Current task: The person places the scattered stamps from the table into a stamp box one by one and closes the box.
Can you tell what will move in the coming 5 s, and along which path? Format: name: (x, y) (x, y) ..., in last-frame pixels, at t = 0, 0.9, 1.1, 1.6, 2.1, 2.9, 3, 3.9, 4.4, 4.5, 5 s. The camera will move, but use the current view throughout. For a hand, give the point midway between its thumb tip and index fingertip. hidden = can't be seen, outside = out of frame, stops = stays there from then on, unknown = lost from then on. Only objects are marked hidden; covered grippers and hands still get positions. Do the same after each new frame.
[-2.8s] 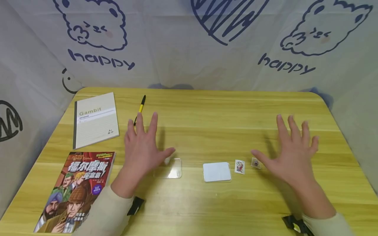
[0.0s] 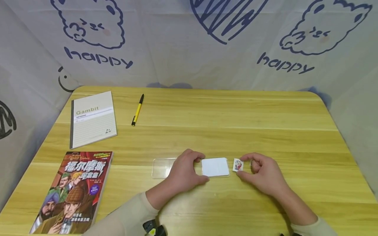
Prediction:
white stamp with red figure: (238, 165) (213, 166) stops
right hand: (235, 165) (212, 165) (211, 165) (210, 166) (212, 164) (240, 161) (243, 161) (249, 163) (250, 164) stops

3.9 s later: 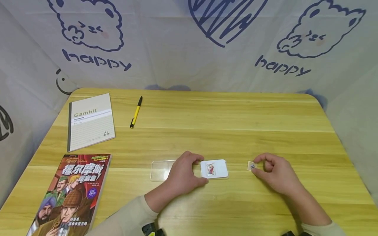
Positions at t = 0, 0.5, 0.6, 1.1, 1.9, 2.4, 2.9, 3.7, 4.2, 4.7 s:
small tan stamp with blue emblem: (252, 166) (252, 168) (252, 168) (252, 171) (246, 168) (239, 168) (224, 168) stops
right hand: (248, 164) (249, 166) (248, 166) (248, 168) (242, 164) (235, 162) (220, 162) (220, 165) (219, 165) (217, 166)

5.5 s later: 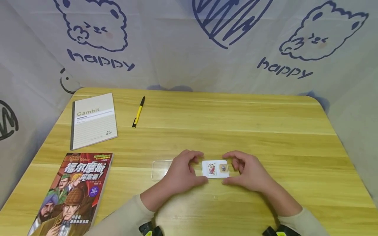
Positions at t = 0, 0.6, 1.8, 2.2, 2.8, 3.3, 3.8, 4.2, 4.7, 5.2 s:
clear plastic box lid: (162, 170) (166, 169) (167, 170) (178, 167) (200, 165) (212, 167) stops
left hand: (203, 164) (165, 162) (164, 170) (173, 167) (194, 165) (205, 165) stops

